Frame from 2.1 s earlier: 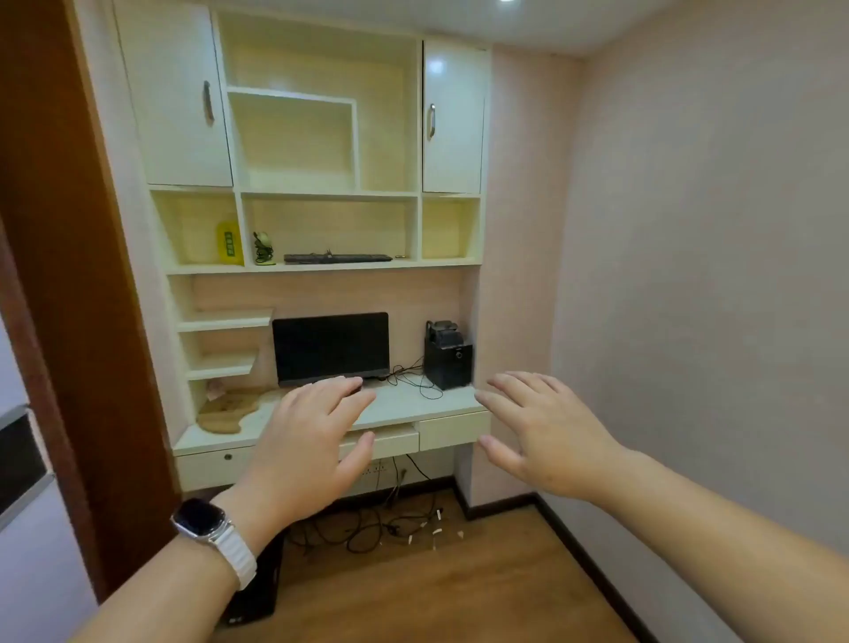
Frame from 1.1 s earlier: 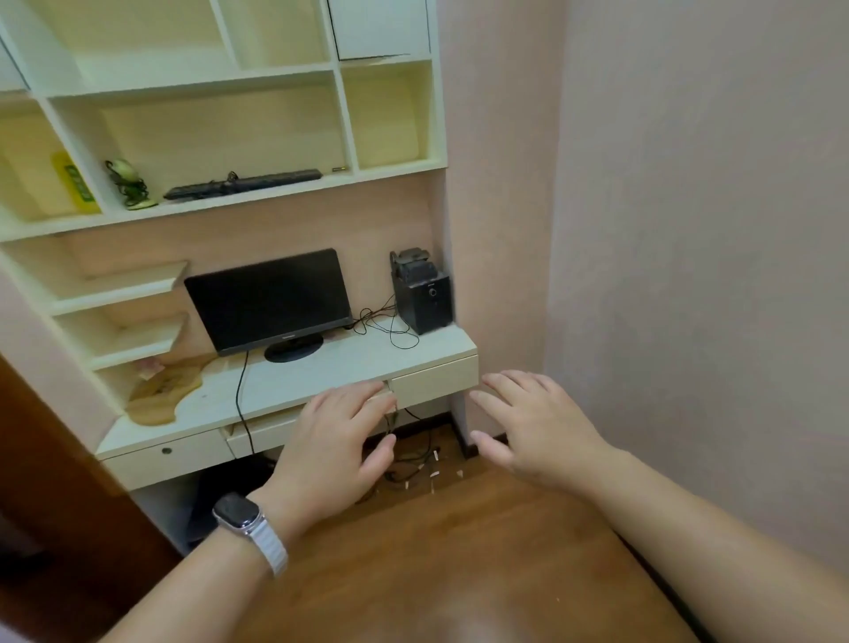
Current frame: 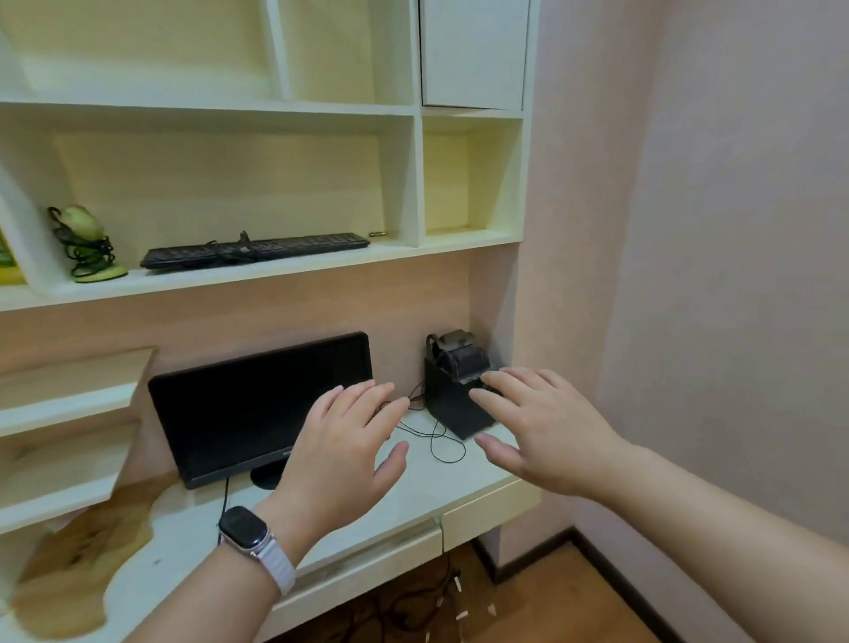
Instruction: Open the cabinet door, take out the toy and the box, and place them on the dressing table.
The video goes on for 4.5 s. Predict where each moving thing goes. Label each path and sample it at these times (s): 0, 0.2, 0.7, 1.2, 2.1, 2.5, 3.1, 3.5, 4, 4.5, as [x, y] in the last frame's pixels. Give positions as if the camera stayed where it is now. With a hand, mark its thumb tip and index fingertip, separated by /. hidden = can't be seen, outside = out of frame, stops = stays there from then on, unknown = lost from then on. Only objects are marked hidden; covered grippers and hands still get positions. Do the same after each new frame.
cabinet door with metal handle: [474, 53] [474, 53] [474, 53] [474, 53] outside outside outside outside outside outside
left hand: [402, 447]/[403, 408] [400, 398]/[399, 367] [440, 283]/[436, 266] [433, 215]/[432, 198] [424, 148]/[422, 133] [422, 147]/[427, 130] [441, 145]/[448, 120] [444, 142]/[445, 120] [455, 141]/[448, 123] [465, 119]/[453, 113]
right hand: [481, 437]/[480, 399] [473, 396]/[472, 366] [483, 294]/[480, 273] [461, 225]/[460, 206] [427, 100]/[424, 76] [434, 101]/[432, 79] [481, 91]/[484, 69] [581, 82]/[589, 65] [610, 87]/[618, 76] [523, 94]/[523, 79]

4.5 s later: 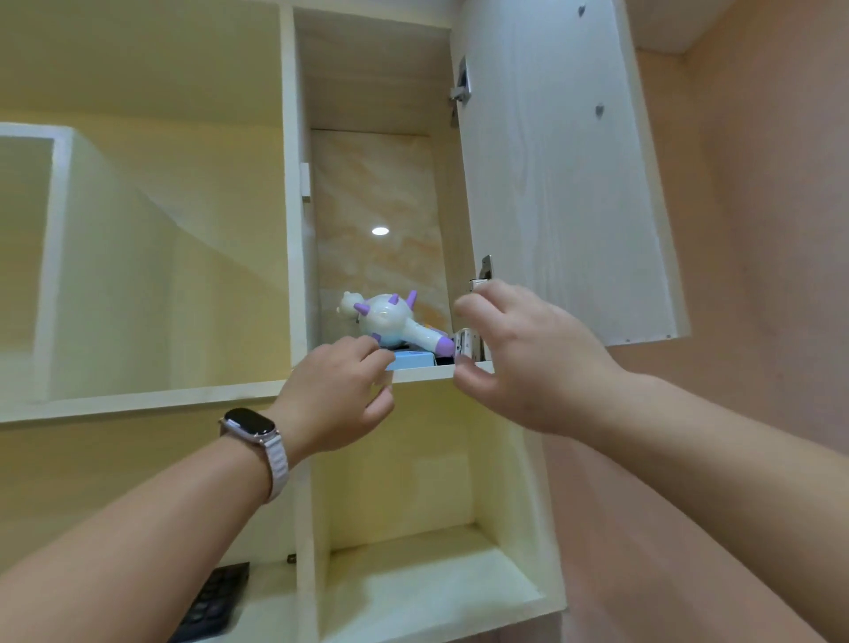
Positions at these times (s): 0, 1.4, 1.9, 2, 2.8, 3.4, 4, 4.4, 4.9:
white and purple toy bubble gun: [390, 321] [402, 284] [452, 260] [465, 261] [579, 553] hidden hidden hidden hidden
light blue box: [405, 359] [405, 360] [408, 357] [404, 366] [386, 606] outside hidden hidden hidden
left hand: [386, 390]/[376, 377] [397, 381]/[384, 359] [376, 364]/[381, 352] [368, 380]/[373, 360] [370, 635]/[358, 622] outside unknown
right hand: [460, 353]/[464, 326] [384, 308]/[406, 282] [427, 277]/[464, 243] [446, 278]/[481, 244] [543, 621]/[557, 566] unknown

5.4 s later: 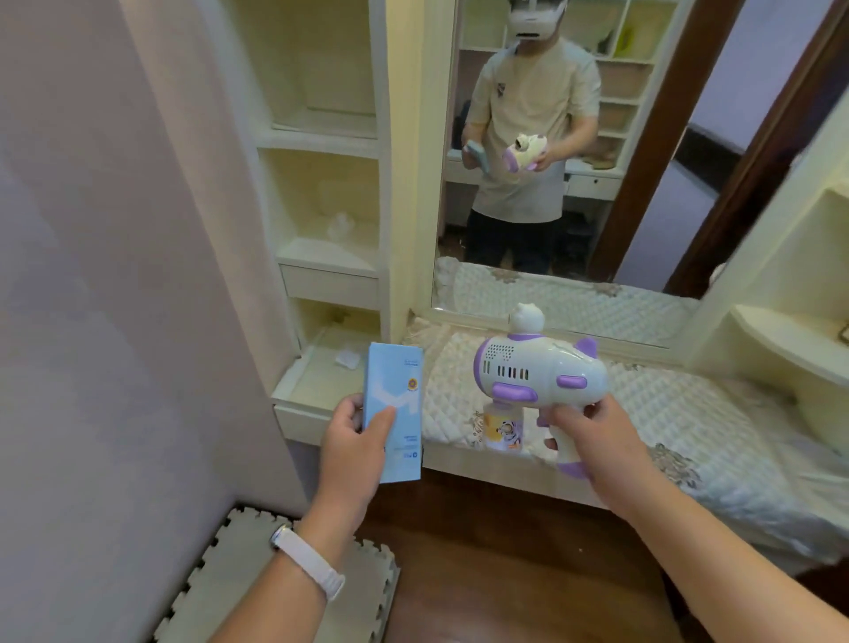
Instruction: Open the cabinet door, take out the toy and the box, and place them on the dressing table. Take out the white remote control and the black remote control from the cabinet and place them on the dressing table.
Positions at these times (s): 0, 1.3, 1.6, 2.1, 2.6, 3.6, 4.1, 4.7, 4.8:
white and purple toy bubble gun: [537, 377] [489, 341] [488, 339] [480, 355] [478, 350] [464, 341] [464, 341] hidden hidden
light blue box: [394, 411] [442, 326] [434, 331] [438, 339] [441, 334] [440, 340] [440, 340] hidden hidden
left hand: [387, 409]/[383, 404] [436, 324]/[438, 322] [431, 329]/[426, 321] [433, 339]/[437, 325] [437, 339]/[432, 330] [475, 362]/[453, 353] [464, 598]/[414, 588] unknown
right hand: [543, 413]/[547, 386] [505, 332]/[501, 328] [500, 329]/[496, 333] [488, 342]/[484, 348] [505, 339]/[500, 338] [504, 342]/[486, 336] [476, 530]/[429, 516] unknown

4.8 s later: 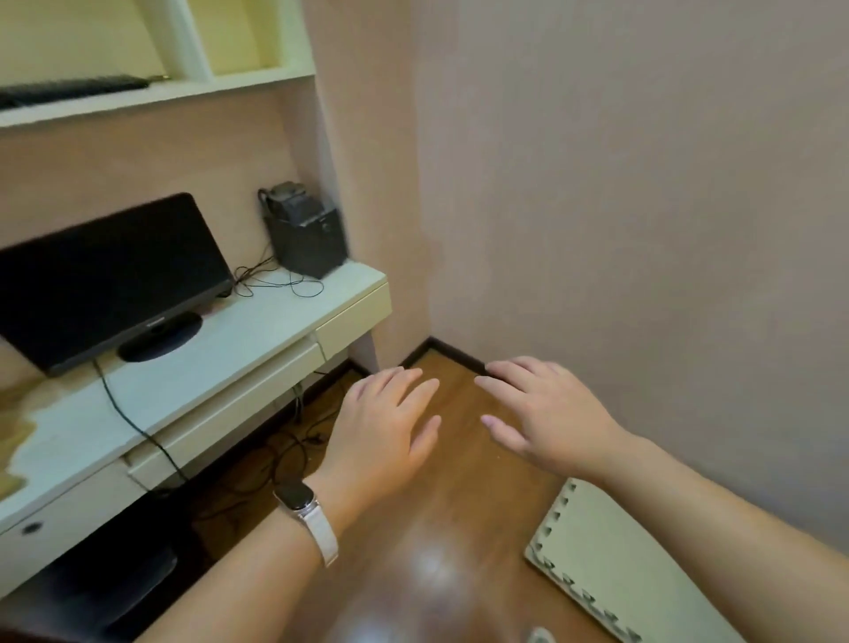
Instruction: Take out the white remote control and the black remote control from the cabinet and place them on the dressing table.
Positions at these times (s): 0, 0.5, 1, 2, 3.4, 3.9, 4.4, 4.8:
left hand: [433, 418]/[430, 385] [412, 307]/[403, 289] [385, 255]/[374, 241] [229, 87]/[222, 68] outside outside outside outside
right hand: [485, 417]/[486, 384] [451, 302]/[444, 283] [424, 251]/[416, 236] [274, 101]/[274, 85] outside outside outside outside

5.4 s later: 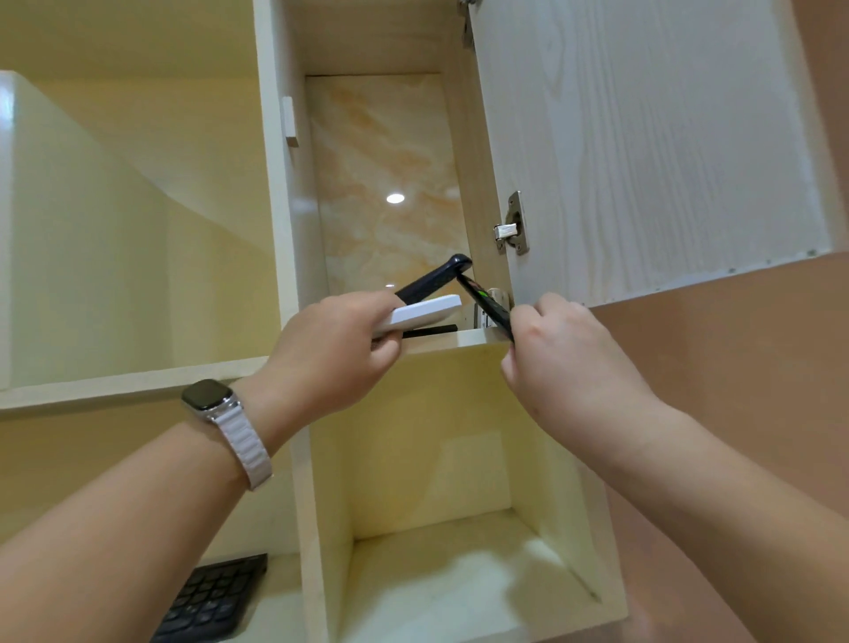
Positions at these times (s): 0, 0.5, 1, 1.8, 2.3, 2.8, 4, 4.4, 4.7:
white remote control: [418, 314] [428, 298] [415, 293] [350, 346] outside hidden hidden hidden hidden
black remote control: [488, 305] [515, 315] [501, 308] [460, 369] outside hidden hidden hidden hidden
slim black remote control: [430, 281] [423, 300] [416, 318] [416, 318] [416, 318] hidden hidden hidden hidden
left hand: [393, 325]/[401, 325] [401, 316]/[401, 326] [392, 313]/[407, 303] [360, 369]/[358, 346] outside unknown
right hand: [516, 345]/[526, 346] [536, 338]/[548, 346] [508, 344]/[520, 352] [469, 427]/[469, 427] unknown

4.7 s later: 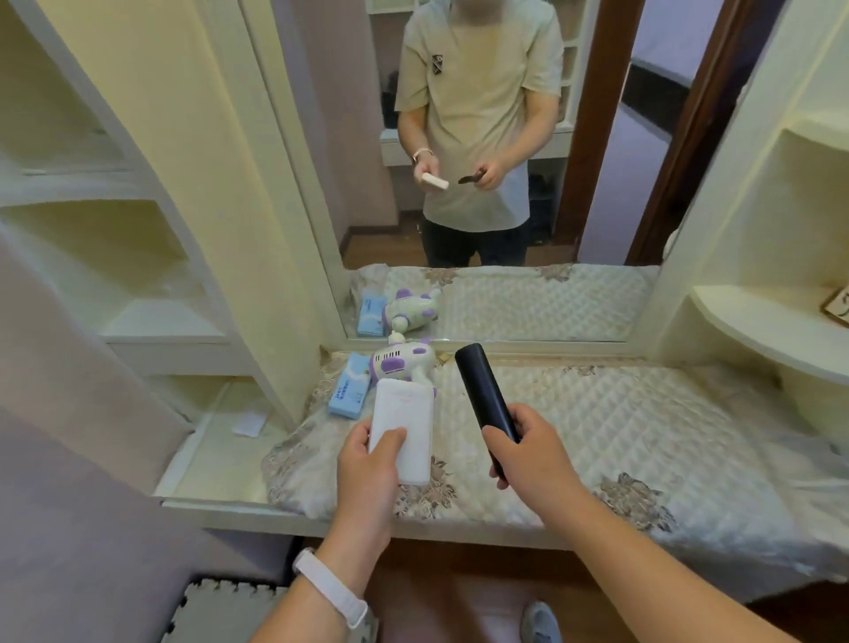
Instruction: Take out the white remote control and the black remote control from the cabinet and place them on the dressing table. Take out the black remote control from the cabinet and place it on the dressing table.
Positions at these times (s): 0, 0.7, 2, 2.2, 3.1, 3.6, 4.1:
white remote control: [402, 431] [466, 378] [469, 384] [469, 385] [469, 385] hidden hidden
black remote control: [488, 404] [523, 374] [500, 382] [503, 383] [503, 383] hidden hidden
left hand: [398, 430]/[394, 418] [470, 371]/[463, 364] [468, 378]/[452, 371] [472, 379]/[457, 369] [432, 500]/[404, 472] outside unknown
right hand: [487, 432]/[485, 424] [523, 380]/[523, 379] [504, 390]/[508, 390] [510, 388]/[512, 382] [463, 453]/[442, 438] outside unknown

